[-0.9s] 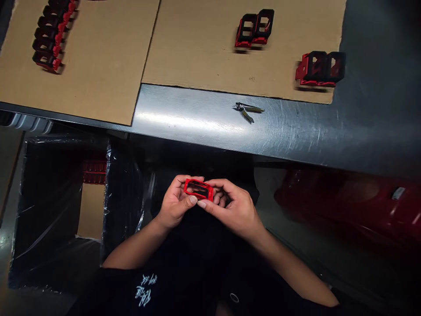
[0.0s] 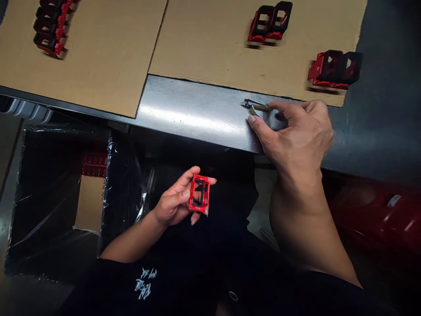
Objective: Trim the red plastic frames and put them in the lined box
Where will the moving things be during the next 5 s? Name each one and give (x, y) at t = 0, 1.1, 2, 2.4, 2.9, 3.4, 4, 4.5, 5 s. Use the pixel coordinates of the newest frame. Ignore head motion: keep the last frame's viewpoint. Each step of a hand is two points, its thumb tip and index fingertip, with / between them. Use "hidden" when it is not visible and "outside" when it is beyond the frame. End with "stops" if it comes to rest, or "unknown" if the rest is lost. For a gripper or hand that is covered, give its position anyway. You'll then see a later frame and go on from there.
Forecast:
red and black plastic frame: (199, 194) (201, 191) (210, 203) (210, 203) (210, 202) (209, 202) (206, 199) (192, 193) (195, 195)
metal nail clipper: (255, 108) (264, 163) (226, 214) (226, 214) (226, 214) (225, 214) (222, 213) (270, 136) (262, 105)
left hand: (191, 191)/(198, 169) (208, 210)/(204, 172) (212, 224)/(213, 179) (213, 225)/(214, 178) (214, 226)/(213, 179) (214, 228)/(212, 179) (213, 225)/(210, 178) (201, 217)/(195, 173) (205, 219)/(193, 174)
right hand: (250, 120)/(270, 105) (241, 175)/(242, 163) (223, 222)/(221, 223) (222, 222)/(222, 223) (223, 222)/(223, 222) (222, 223)/(223, 222) (218, 219)/(217, 219) (258, 145)/(287, 127) (242, 155)/(242, 149)

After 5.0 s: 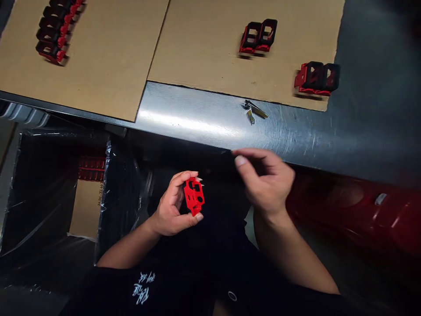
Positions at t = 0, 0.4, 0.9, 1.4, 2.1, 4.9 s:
red and black plastic frame: (310, 77) (310, 77) (310, 77) (310, 77) (310, 77) (298, 86)
left hand: (204, 219)/(191, 175) (207, 215)/(198, 179) (203, 213)/(189, 173) (202, 209)/(188, 172) (199, 206)/(190, 170) unknown
right hand: (238, 157)/(237, 150) (207, 198)/(198, 187) (203, 207)/(198, 183) (198, 206)/(200, 183) (201, 199)/(197, 184) (274, 115)/(274, 111)

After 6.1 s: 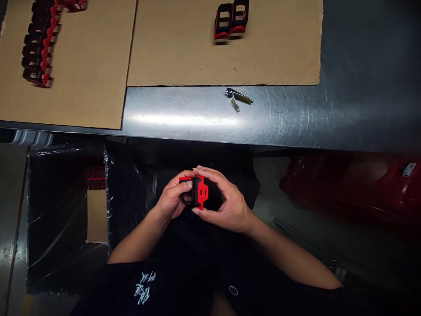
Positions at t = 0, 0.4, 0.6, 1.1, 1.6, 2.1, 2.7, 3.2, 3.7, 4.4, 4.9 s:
red and black plastic frame: (200, 192) (199, 191) (200, 192) (197, 188) (201, 192) (199, 187) (192, 186) (194, 187) stops
red and black plastic frame: (186, 188) (180, 193) (181, 197) (177, 198) (182, 201) (177, 194) (180, 197) (181, 198) (180, 198) (181, 198) (184, 201)
left hand: (194, 181)/(196, 177) (192, 192)/(190, 188) (198, 203)/(193, 189) (197, 201)/(191, 185) (198, 205)/(194, 187) (189, 195)/(193, 181) (197, 204)/(187, 171) (201, 204)/(188, 169) (200, 203)/(188, 170) (199, 203)/(181, 168) (200, 205)/(174, 169)
right hand: (194, 206)/(195, 171) (194, 204)/(195, 171) (196, 202)/(195, 173) (208, 198)/(203, 186) (208, 194)/(199, 197) (201, 199)/(197, 195) (196, 204)/(192, 201) (197, 200)/(193, 200) (196, 200)/(192, 200) (207, 188)/(199, 184) (195, 196)/(193, 178)

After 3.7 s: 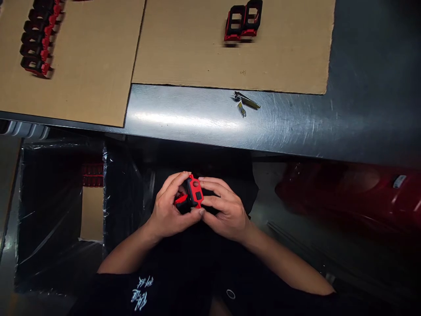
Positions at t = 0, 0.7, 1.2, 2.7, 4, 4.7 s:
metal nail clipper: (245, 102) (245, 102) (245, 102) (245, 102) (244, 102) (228, 191)
red and black plastic frame: (195, 191) (197, 194) (197, 193) (206, 199) (195, 186) (200, 196)
left hand: (202, 206)/(191, 172) (200, 206)/(185, 171) (201, 208)/(178, 171) (209, 224)/(184, 168) (196, 207)/(190, 171) (203, 218)/(197, 174)
right hand: (197, 204)/(193, 203) (210, 191)/(202, 188) (197, 200)/(195, 181) (212, 192)/(204, 190) (237, 111)/(249, 104) (237, 197)/(231, 189)

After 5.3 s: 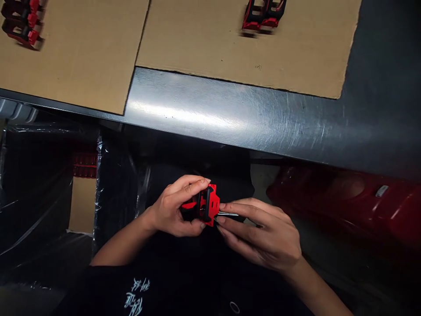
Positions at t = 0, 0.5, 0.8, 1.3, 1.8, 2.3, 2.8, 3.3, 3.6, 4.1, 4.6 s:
metal nail clipper: (226, 215) (228, 217) (225, 216) (222, 214) (215, 212) (253, 116) (230, 187) (218, 225) (218, 224) (217, 223) (213, 223)
red and black plastic frame: (209, 205) (210, 204) (208, 203) (205, 201) (200, 200) (185, 193) (192, 199) (202, 209) (202, 209) (201, 206) (198, 204)
red and black plastic frame: (189, 207) (190, 206) (189, 206) (186, 203) (184, 200) (170, 200) (175, 204) (183, 209) (183, 209) (181, 207) (179, 205)
left hand: (206, 224)/(210, 180) (208, 225)/(212, 180) (206, 222)/(210, 180) (204, 219)/(209, 179) (201, 215)/(205, 181) (196, 215)/(178, 178) (198, 218)/(192, 178) (203, 225)/(202, 187) (203, 225)/(202, 187) (201, 219)/(202, 185) (197, 215)/(199, 184)
right hand: (223, 222)/(217, 222) (223, 223)/(218, 223) (220, 222)/(216, 221) (218, 221)/(211, 220) (217, 216)/(207, 218) (251, 125)/(253, 129) (232, 189)/(228, 189) (216, 226)/(213, 228) (215, 226)/(213, 228) (215, 227)/(209, 227) (217, 225)/(205, 227)

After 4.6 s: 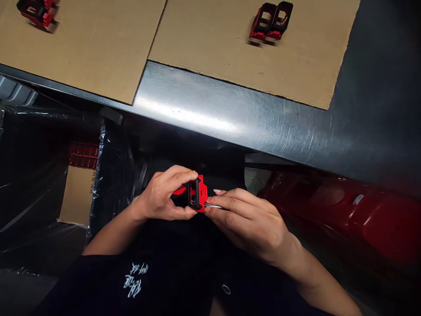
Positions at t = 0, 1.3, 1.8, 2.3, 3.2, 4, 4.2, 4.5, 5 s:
metal nail clipper: (213, 206) (268, 105) (268, 105) (264, 107) (271, 106) stops
red and black plastic frame: (198, 193) (186, 186) (185, 184) (186, 186) (187, 184) (189, 189) (188, 186) (190, 186) (187, 183)
red and black plastic frame: (180, 193) (170, 191) (172, 188) (171, 190) (171, 191) (176, 191) (175, 190) (176, 189) (175, 186)
left hand: (196, 204)/(201, 174) (196, 207)/(177, 171) (189, 209)/(185, 168) (188, 213)/(184, 165) (183, 209)/(192, 166) (197, 209)/(179, 169) (197, 208)/(182, 167) (198, 206)/(187, 163) (188, 205)/(186, 165)
right hand: (214, 212)/(204, 213) (226, 167)/(223, 162) (188, 201)/(183, 197) (260, 123)/(283, 102) (265, 115)/(277, 112) (193, 199)/(194, 195) (190, 200)/(192, 193) (191, 199)/(192, 195) (260, 124)/(284, 104)

